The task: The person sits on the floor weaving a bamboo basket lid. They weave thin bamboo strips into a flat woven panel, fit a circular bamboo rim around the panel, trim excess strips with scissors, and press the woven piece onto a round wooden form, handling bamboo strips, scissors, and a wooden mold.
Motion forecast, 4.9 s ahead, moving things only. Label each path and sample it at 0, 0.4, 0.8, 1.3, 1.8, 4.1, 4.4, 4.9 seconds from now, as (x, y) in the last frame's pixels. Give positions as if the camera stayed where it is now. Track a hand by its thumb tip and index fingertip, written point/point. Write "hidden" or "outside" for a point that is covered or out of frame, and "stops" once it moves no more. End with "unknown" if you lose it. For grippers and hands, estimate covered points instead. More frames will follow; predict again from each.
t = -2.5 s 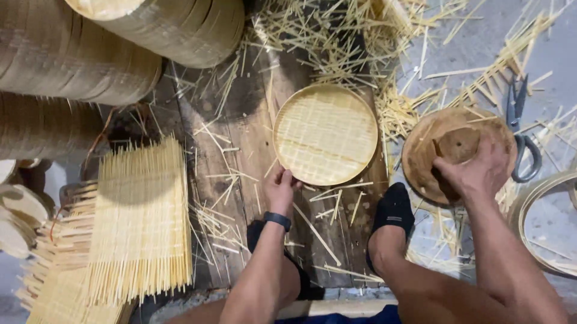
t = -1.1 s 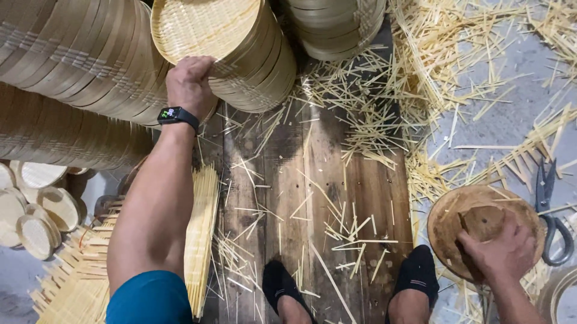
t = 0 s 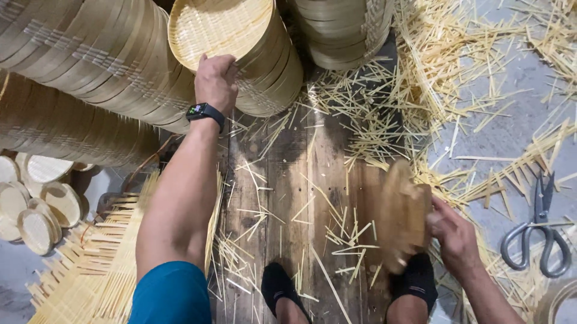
round woven bamboo tray: (221, 25) (222, 38) stops
round wooden mold: (403, 216) (366, 201) (368, 212) (351, 283) (345, 252) (398, 316) (398, 316) hidden
woven bamboo panel: (128, 252) (128, 252) (128, 252) (128, 252) (163, 252) (159, 214) (225, 214) (362, 200)
left hand: (233, 69)/(235, 65) (290, 153)/(293, 157) (323, 207)/(325, 206) (352, 250)/(363, 231) (217, 243)/(202, 240) (182, 215)/(178, 209) (221, 245)/(238, 215) (351, 241)/(349, 217)
right hand: (434, 218)/(430, 199) (372, 208)/(397, 186) (334, 219)/(374, 171) (401, 217)/(392, 216) (400, 224)/(395, 226) unknown

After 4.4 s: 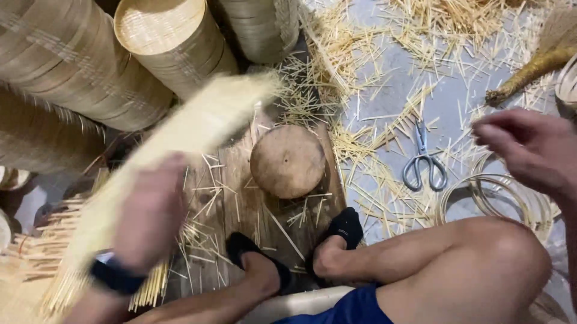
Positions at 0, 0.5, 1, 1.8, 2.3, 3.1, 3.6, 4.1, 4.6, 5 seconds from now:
woven bamboo panel: (167, 157) (285, 163) (289, 159) (288, 159) (296, 151) (288, 164) stops
circular bamboo rim: hidden hidden hidden hidden (498, 225) (338, 148) (323, 235) (344, 248) (310, 193) (301, 171)
left hand: (166, 189)/(179, 161) (284, 204)/(279, 185) (276, 185)/(253, 174) (294, 191)/(294, 166) (302, 206)/(308, 175) (278, 114)/(291, 119) (272, 155)/(287, 184) (279, 162)/(286, 198) (250, 148)/(256, 165) (237, 148)/(245, 161)
right hand: (486, 127)/(480, 125) (330, 170)/(339, 158) (315, 177)/(331, 159) (316, 175)/(330, 159) (447, 215)/(472, 212) (376, 206)/(367, 195) (291, 188)/(291, 177) (291, 191)/(293, 182) (359, 140)/(347, 145) (364, 136)/(350, 152)

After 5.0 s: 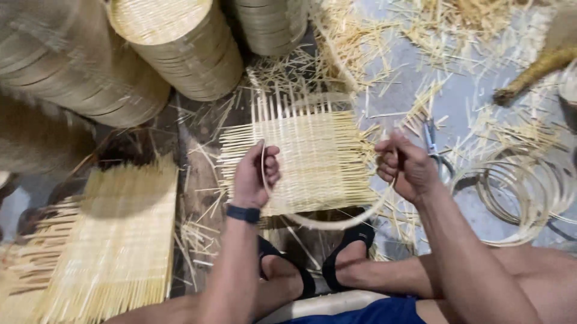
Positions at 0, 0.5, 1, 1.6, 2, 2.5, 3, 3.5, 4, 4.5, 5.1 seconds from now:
woven bamboo panel: (300, 160) (300, 160) (300, 160) (300, 160) (300, 160) (300, 160) (307, 154) (300, 162) (303, 173) stops
circular bamboo rim: (329, 162) (313, 155) (307, 165) (303, 166) (306, 167) (300, 167) (310, 166) (302, 168) (304, 177) (308, 176) (303, 175)
left hand: (260, 135)/(270, 150) (245, 142)/(258, 152) (264, 169)/(259, 167) (262, 168)/(257, 165) (256, 168)/(253, 166) (251, 167)/(249, 166) (298, 126)/(297, 126) (298, 130)/(299, 129) (297, 127)/(292, 136) (291, 129)/(284, 125) (271, 141)/(263, 150)
right hand: (398, 128)/(382, 145) (370, 151)/(369, 142) (345, 156)/(347, 148) (342, 153)/(346, 149) (339, 154)/(343, 153) (337, 157)/(344, 153) (289, 214)/(289, 176) (304, 154)/(303, 149) (308, 132)/(310, 135) (296, 126)/(297, 128) (318, 126)/(319, 111)

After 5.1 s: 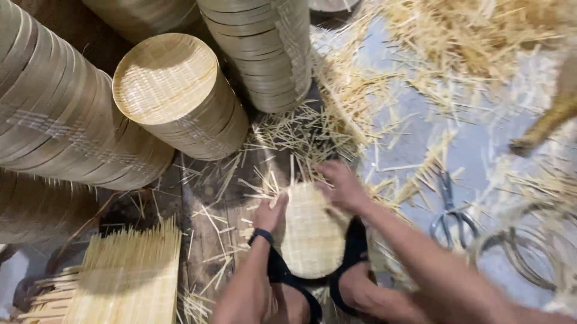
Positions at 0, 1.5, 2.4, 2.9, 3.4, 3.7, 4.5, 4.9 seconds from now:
round wooden mold: hidden (311, 230) (322, 224) (322, 227) (324, 230) (325, 232) (327, 241) (329, 246)
woven bamboo panel: (311, 229) (308, 231) (319, 223) (321, 224) (323, 229) (324, 232) (326, 238) (328, 245)
circular bamboo rim: (311, 231) (311, 231) (323, 224) (322, 227) (325, 230) (325, 233) (327, 241) (329, 246)
large metal scissors: (450, 212) (429, 251) (371, 211) (371, 215) (361, 208) (360, 209) (365, 215) (358, 216)
left hand: (278, 196)/(272, 203) (322, 247)/(318, 205) (352, 236)/(326, 211) (350, 241)/(329, 215) (344, 256)/(337, 223) (330, 264)/(339, 234) (333, 264)/(320, 217) (322, 274)/(335, 225)
right hand: (318, 186)/(319, 170) (417, 262)/(432, 259) (378, 226)/(391, 214) (384, 223)/(389, 215) (380, 216)/(383, 205) (380, 215)/(386, 212) (378, 221)/(381, 214) (379, 223)/(382, 212)

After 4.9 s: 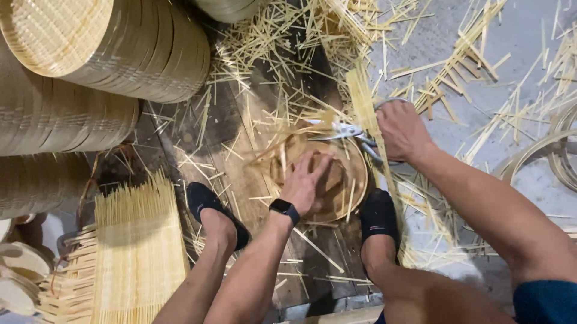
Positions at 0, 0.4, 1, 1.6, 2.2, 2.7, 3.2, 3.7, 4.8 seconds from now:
round wooden mold: (321, 176) (320, 174) (313, 172) (316, 171) (313, 172) (315, 174) (319, 182) (319, 185) (328, 187)
circular bamboo rim: (321, 176) (320, 174) (313, 172) (316, 171) (313, 172) (315, 174) (319, 182) (319, 185) (327, 186)
large metal scissors: (356, 132) (348, 128) (350, 131) (350, 126) (374, 132) (374, 137) (460, 63) (368, 140) (401, 108)
left hand: (316, 204)/(326, 151) (324, 198)/(317, 155) (340, 200)/(317, 150) (328, 202)/(331, 165) (321, 193)/(310, 146) (309, 201)/(327, 158) (297, 154)/(281, 136) (327, 199)/(312, 168) (324, 140)/(313, 136)
right hand: (384, 137)/(389, 122) (380, 133)/(383, 121) (380, 133)/(381, 127) (374, 132)/(370, 111) (378, 131)/(380, 119) (379, 132)/(379, 119) (457, 100)/(464, 105) (377, 156)/(389, 131) (362, 166)/(369, 167)

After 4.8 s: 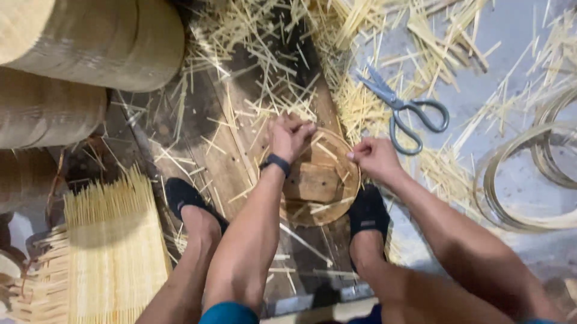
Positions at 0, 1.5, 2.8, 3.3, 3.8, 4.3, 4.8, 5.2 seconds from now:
round wooden mold: (314, 178) (302, 152) (428, 141) (424, 139) (424, 135) (423, 140) (310, 143) (283, 151)
woven bamboo panel: hidden hidden (275, 156) (269, 110) outside outside outside hidden
circular bamboo rim: (313, 177) (303, 151) (275, 156) (269, 110) outside outside outside hidden
left hand: (309, 128)/(297, 124) (294, 195)/(297, 193) (287, 157)/(265, 139) (244, 178)/(249, 164) outside outside (246, 151)/(242, 139) (167, 218)/(151, 218)
right hand: (349, 155)/(356, 157) (338, 169)/(341, 176) (411, 150)/(465, 124) (409, 146)/(462, 123) (407, 141)/(466, 113) (408, 145)/(460, 121) (350, 132)/(335, 124) (349, 145)/(345, 147)

